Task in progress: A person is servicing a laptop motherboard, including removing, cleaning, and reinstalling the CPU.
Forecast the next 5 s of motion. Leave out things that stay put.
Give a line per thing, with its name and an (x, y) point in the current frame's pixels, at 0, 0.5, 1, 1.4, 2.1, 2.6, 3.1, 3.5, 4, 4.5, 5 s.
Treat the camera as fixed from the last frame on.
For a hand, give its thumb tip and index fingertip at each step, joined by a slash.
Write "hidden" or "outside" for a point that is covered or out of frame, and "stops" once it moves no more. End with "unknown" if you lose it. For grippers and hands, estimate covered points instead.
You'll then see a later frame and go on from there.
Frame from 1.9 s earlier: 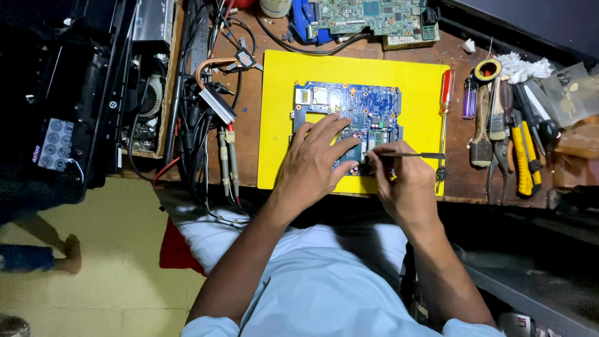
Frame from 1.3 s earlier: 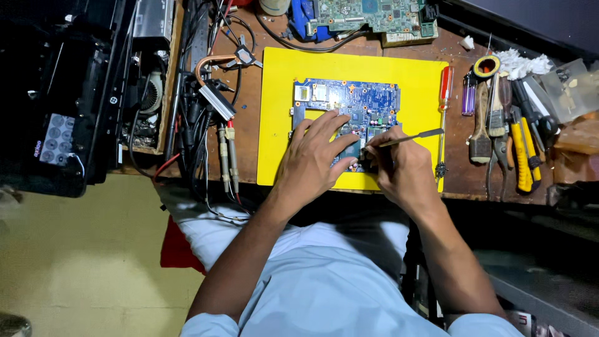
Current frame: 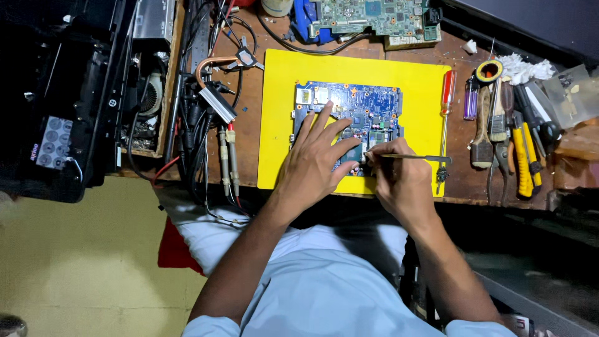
thin metal spatula tool: (408, 156) (411, 148) (409, 130) (410, 136) (406, 149) (416, 143) (412, 146) (405, 123) (435, 151) (423, 152) (419, 146)
right hand: (374, 159)/(376, 153) (382, 157)/(374, 154) (386, 151)/(366, 150) (370, 151)/(370, 149) (372, 154)/(371, 150) (371, 151)/(376, 151) (369, 155)/(369, 152) (373, 152)/(368, 147) (387, 152)/(384, 145) (373, 151)/(376, 151) (379, 147)/(378, 152)

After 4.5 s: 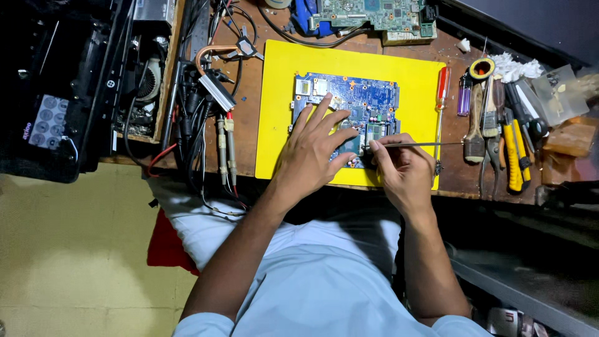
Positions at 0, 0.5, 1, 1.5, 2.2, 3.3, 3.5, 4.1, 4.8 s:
thin metal spatula tool: (421, 144) (416, 138) (417, 128) (404, 109) (446, 106) (422, 109) stops
right hand: (372, 144)/(375, 144) (377, 140)/(376, 145) (373, 139)/(375, 143) (368, 137)/(369, 136) (392, 128)/(392, 134) (362, 159)/(361, 132) (362, 157)/(360, 131) (402, 134)/(404, 121) (472, 122)/(477, 121)

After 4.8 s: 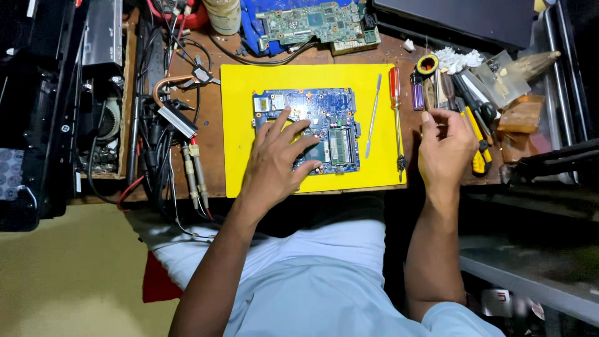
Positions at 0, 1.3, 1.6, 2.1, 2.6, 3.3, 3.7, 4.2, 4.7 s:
thin metal spatula tool: (373, 115) (373, 150) (372, 141) (368, 141) (367, 146) (367, 128) (358, 123) (358, 128) (377, 131)
right hand: (426, 114)/(430, 113) (369, 149)/(358, 149) (366, 140)/(354, 152) (348, 142)/(345, 144) (334, 151)/(336, 149) (333, 143)/(338, 143) (336, 143)/(337, 143) (334, 143)/(335, 146) (340, 144)/(338, 146)

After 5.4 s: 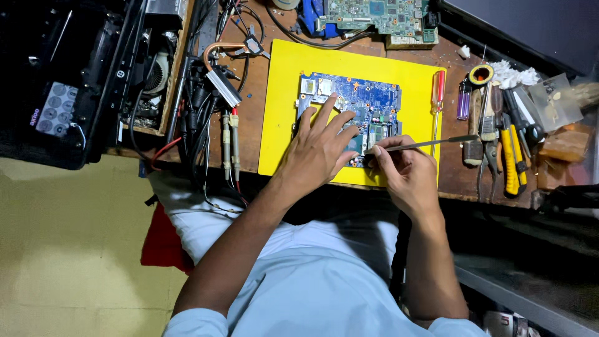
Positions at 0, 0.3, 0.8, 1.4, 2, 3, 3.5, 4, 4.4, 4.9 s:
thin metal spatula tool: (419, 144) (419, 152) (421, 152) (399, 139) (451, 84) (443, 94) stops
green square CPU: (355, 143) (355, 143) (355, 143) (362, 137) (420, 85) (422, 71) (428, 70) stops
left hand: (356, 153)/(355, 133) (356, 153)/(355, 132) (358, 154)/(355, 133) (365, 153)/(367, 127) (324, 93)/(325, 76) (320, 94)/(317, 80) (326, 84)/(326, 70) (381, 89)/(370, 79) (375, 85)/(364, 82) (365, 70)/(368, 64)
right hand: (376, 151)/(375, 147) (376, 152)/(377, 151) (379, 149)/(378, 149) (378, 143)/(372, 136) (421, 94)/(425, 94) (420, 78)/(424, 73) outside outside outside (421, 37)/(420, 31)

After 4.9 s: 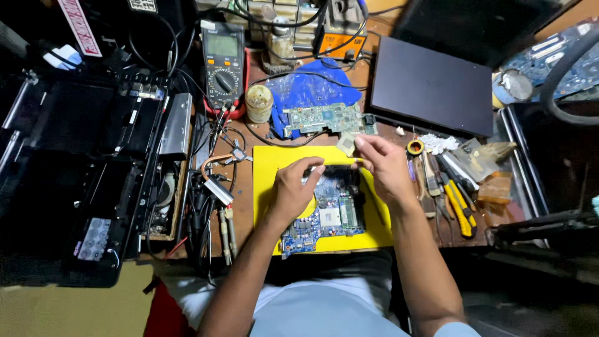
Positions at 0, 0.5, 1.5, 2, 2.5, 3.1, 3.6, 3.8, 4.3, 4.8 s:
square CPU with gold pins: (347, 143) (333, 193) (361, 196) (365, 197) (371, 200) (375, 200) (368, 198) stops
left hand: (321, 168)/(323, 161) (323, 199)/(325, 183) (356, 204)/(355, 190) (360, 204)/(365, 191) (364, 208)/(365, 194) (367, 207)/(371, 193) (361, 205)/(362, 193) (362, 206)/(363, 194) (362, 207)/(361, 196) (367, 201)/(366, 185)
right hand: (355, 141)/(354, 136) (346, 189)/(340, 186) (366, 199)/(369, 194) (375, 196)/(375, 196) (404, 194)/(404, 191) (382, 198)/(386, 197) (414, 193)/(421, 192) (395, 196)/(402, 191) (408, 187)/(409, 185) (415, 202)/(434, 197)

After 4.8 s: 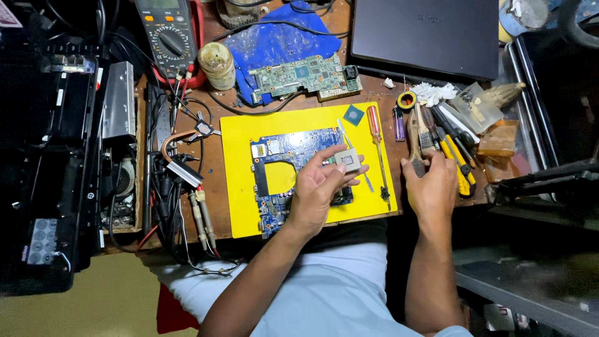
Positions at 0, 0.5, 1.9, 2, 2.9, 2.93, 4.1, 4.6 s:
square CPU with gold pins: (347, 160) (348, 155) (342, 158) (340, 154) (341, 160) (341, 159) (343, 171) (335, 164)
wide wooden-handled brush: (415, 148) (439, 174) (384, 174) (354, 189) (370, 181) (379, 172) (364, 196) (386, 176)
left hand: (346, 168)/(346, 149) (346, 164)/(346, 140) (338, 169)/(341, 146) (337, 169)/(341, 145) (337, 172)/(340, 149) (336, 172)/(340, 148) (335, 178)/(339, 153) (330, 172)/(333, 148)
right hand: (406, 162)/(427, 155) (411, 155)/(421, 149) (376, 151)/(382, 146) (361, 163)/(362, 158) (370, 154)/(370, 151) (374, 150)/(375, 147) (364, 160)/(367, 157) (385, 153)/(392, 142)

